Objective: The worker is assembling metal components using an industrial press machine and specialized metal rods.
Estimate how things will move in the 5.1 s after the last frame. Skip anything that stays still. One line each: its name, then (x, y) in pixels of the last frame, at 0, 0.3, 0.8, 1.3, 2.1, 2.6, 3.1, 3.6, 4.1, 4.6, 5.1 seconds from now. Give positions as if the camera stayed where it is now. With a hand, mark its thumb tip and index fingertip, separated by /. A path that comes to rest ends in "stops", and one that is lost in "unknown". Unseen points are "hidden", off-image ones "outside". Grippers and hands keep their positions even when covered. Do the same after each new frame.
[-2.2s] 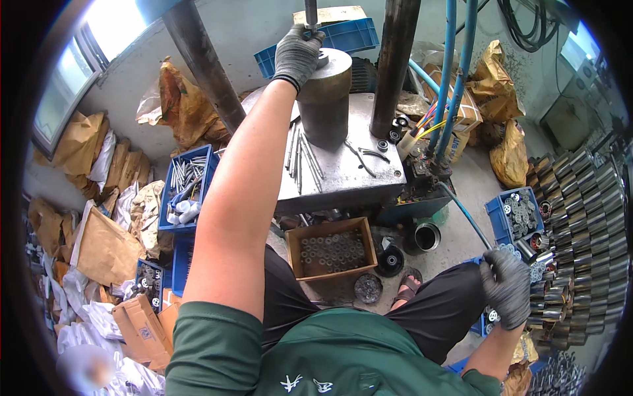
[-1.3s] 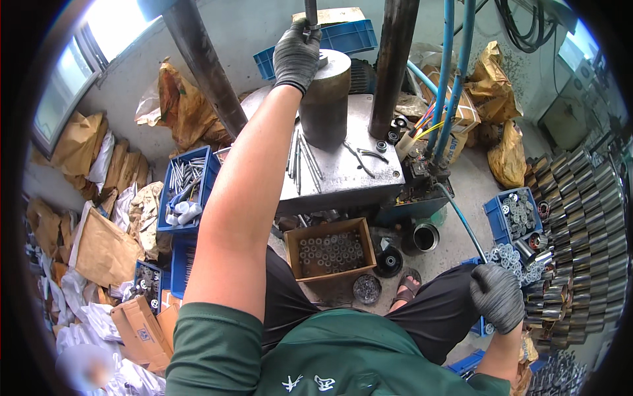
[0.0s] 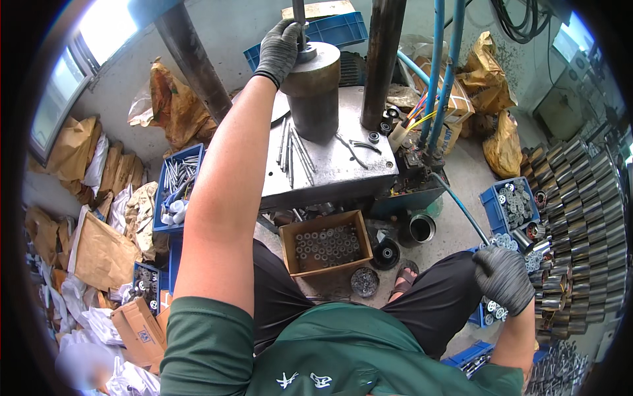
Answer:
blue press control lever: (463, 209) (464, 210) (464, 209) (466, 205) (471, 143) (478, 153) (480, 171) (478, 200) stops
steel pressing tube: (299, 17) (299, 16) (298, 15) (300, 15) (290, 0) (319, 118) (323, 162) stops
steel shaft with fitted gear: (306, 51) (306, 51) (305, 52) (306, 51) (303, 50) (350, 196) (337, 211) (299, 203) (238, 165) stops
left hand: (296, 25)/(303, 24) (297, 27)/(303, 25) (296, 28)/(302, 27) (299, 26)/(304, 25) (303, 26)/(303, 24) (336, 155)/(350, 170) (328, 180)/(338, 191) (287, 187)/(291, 187) (219, 163)/(222, 169) (257, 151)/(237, 149) (254, 151)/(241, 157)
right hand: (480, 269)/(480, 264) (481, 270)/(478, 262) (482, 265)/(477, 257) (489, 251)/(485, 237) (493, 77)/(495, 74) (503, 98)/(503, 92) (513, 133)/(512, 125) (426, 238)/(420, 218) (395, 243)/(390, 233) (384, 236)/(380, 225) (384, 232)/(379, 222)

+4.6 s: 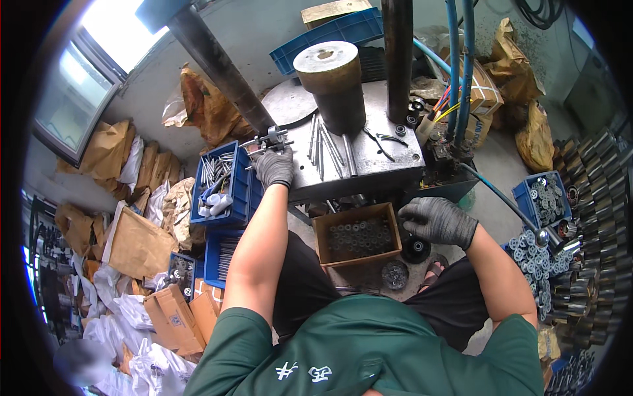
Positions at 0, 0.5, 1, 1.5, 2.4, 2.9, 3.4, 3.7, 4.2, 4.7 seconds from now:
plain steel rod: (331, 153) (331, 153) (331, 153) (331, 153) (331, 153) (331, 153) (331, 153) (325, 150) (318, 144) (373, 160)
small metal spacer ring: hidden hidden hidden hidden hidden hidden (410, 232) (406, 224) (403, 189) (394, 160)
left hand: (289, 146)/(269, 145) (286, 146)/(274, 152) (287, 147)/(279, 146) (343, 173)/(338, 142) (342, 155)/(332, 137) (337, 149)/(336, 135) (333, 170)/(340, 157) (338, 183)/(344, 173) (339, 175)/(341, 168) (393, 169)/(398, 158)
right hand: (409, 227)/(405, 216) (408, 223)/(404, 213) (410, 224)/(410, 216) (392, 249)/(390, 242) (366, 239)/(365, 242) (368, 247)/(371, 239) (415, 234)/(409, 228) (410, 226)/(403, 218) (406, 193)/(398, 184) (415, 161)/(398, 159)

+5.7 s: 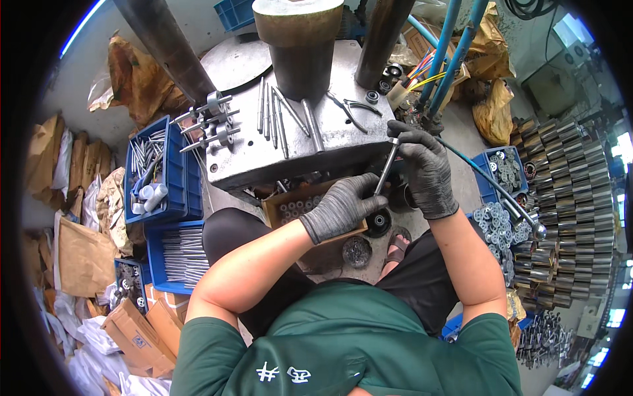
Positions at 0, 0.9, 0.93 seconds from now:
plain steel rod: (386, 170) (378, 146) (378, 145)
small metal spacer ring: (396, 142) (364, 151) (364, 149)
left hand: (384, 203)/(384, 187) (361, 179)/(358, 169) (359, 175)/(355, 166)
right hand: (410, 142)/(400, 127) (376, 144)/(365, 143) (370, 147)/(361, 147)

